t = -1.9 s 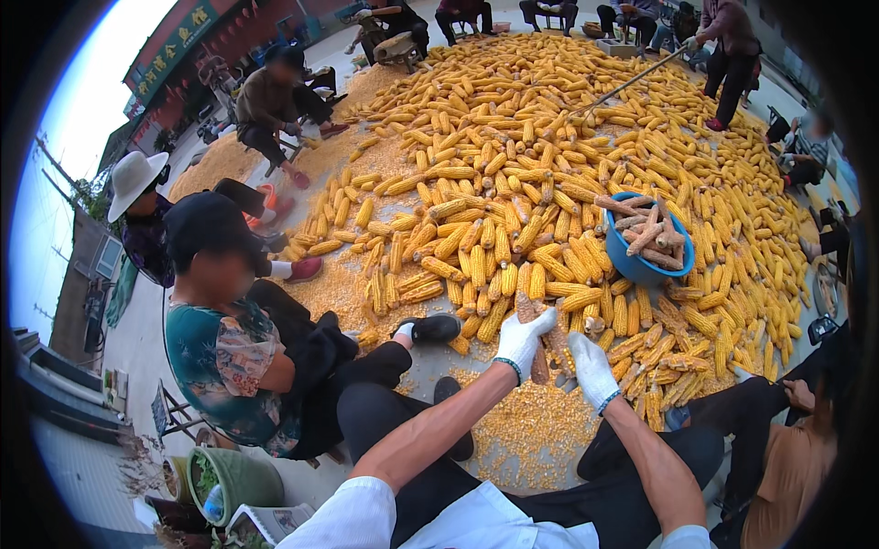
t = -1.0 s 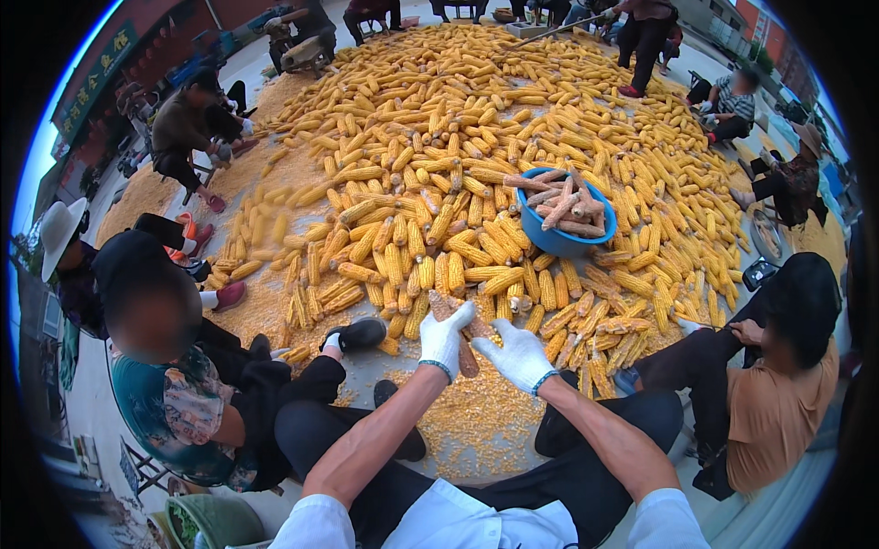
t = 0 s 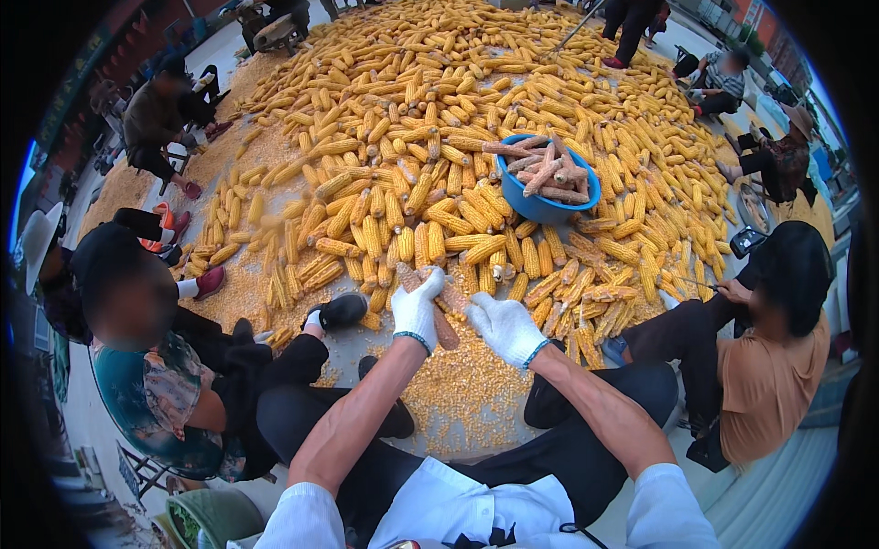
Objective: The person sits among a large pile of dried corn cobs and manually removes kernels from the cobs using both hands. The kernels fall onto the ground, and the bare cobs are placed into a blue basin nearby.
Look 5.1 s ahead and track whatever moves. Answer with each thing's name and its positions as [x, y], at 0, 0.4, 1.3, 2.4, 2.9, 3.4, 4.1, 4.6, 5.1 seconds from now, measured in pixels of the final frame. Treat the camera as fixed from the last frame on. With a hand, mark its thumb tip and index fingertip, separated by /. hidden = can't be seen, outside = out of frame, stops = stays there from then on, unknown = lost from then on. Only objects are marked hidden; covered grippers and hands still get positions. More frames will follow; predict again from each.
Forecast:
bare reddish corn cob: [427, 305] [426, 306] [429, 306] [459, 305] [455, 302] [459, 310] [447, 310] [445, 317] [433, 310]
partly shelled corn cob: [455, 298] [453, 299] [456, 301] [477, 284] [472, 278] [472, 288] [463, 292] [459, 292] [452, 299]
left hand: [439, 271]/[436, 268] [433, 269]/[429, 265] [435, 265]/[433, 262] [472, 271]/[472, 273] [469, 265]/[470, 264] [479, 279]/[471, 273] [469, 283]/[457, 274] [459, 278]/[457, 281] [440, 269]/[442, 271]
right hand: [470, 310]/[477, 309] [465, 309]/[476, 305] [476, 302]/[475, 315] [477, 305]/[488, 290] [476, 311]/[482, 288] [471, 323]/[478, 304] [459, 322]/[474, 315] [453, 328]/[480, 308] [456, 310]/[467, 310]

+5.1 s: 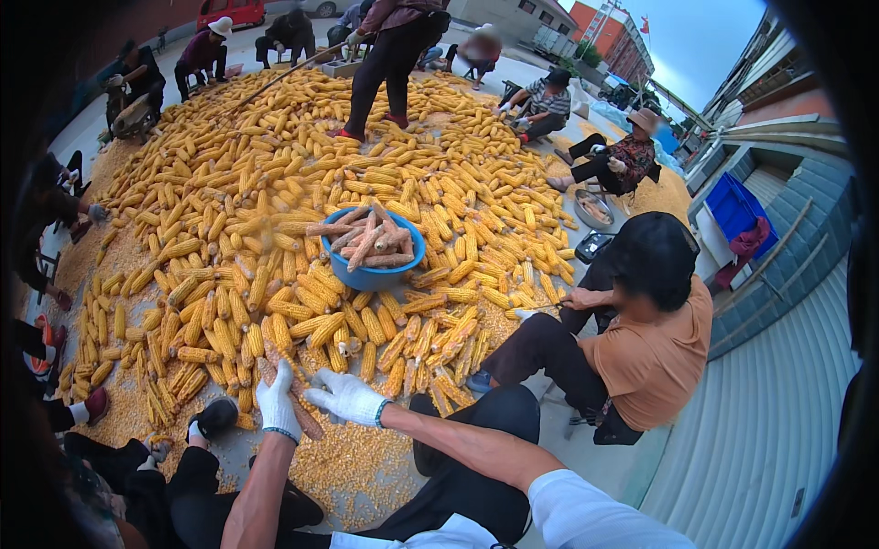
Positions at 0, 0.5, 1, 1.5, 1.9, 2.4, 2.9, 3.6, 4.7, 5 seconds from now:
bare reddish corn cob: [288, 398] [290, 398] [293, 395] [296, 393] [278, 382] [287, 393] [293, 391] [276, 385] [308, 400] [308, 396]
partly shelled corn cob: [301, 384] [299, 382] [299, 371] [304, 369] [305, 378] [308, 384] [311, 386] [307, 386] [325, 384] [327, 384]
left hand: [283, 359]/[286, 360] [275, 357]/[296, 362] [274, 350]/[301, 351] [283, 351]/[302, 350] [262, 341]/[278, 337] [286, 352]/[290, 356] [289, 350]/[297, 356] [281, 348]/[282, 354] [321, 369]/[302, 366] [324, 371]/[303, 362]
right hand: [306, 394]/[319, 391] [308, 386]/[315, 404] [313, 376]/[320, 401] [318, 375]/[322, 400] [323, 373]/[322, 409] [313, 397]/[326, 391] [316, 394]/[330, 396] [314, 386]/[316, 392] [325, 397]/[336, 401] [328, 395]/[335, 402]

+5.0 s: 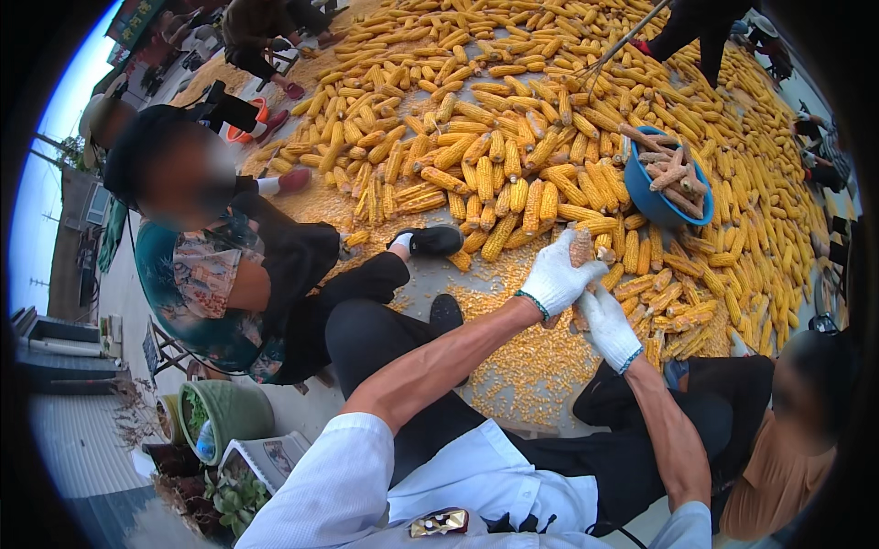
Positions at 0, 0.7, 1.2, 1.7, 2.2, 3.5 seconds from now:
left hand: [602, 267]/[580, 244] [587, 249]/[576, 239] [594, 257]/[586, 249] [587, 247]/[581, 244] [581, 248]/[573, 244] [588, 239]/[569, 218]

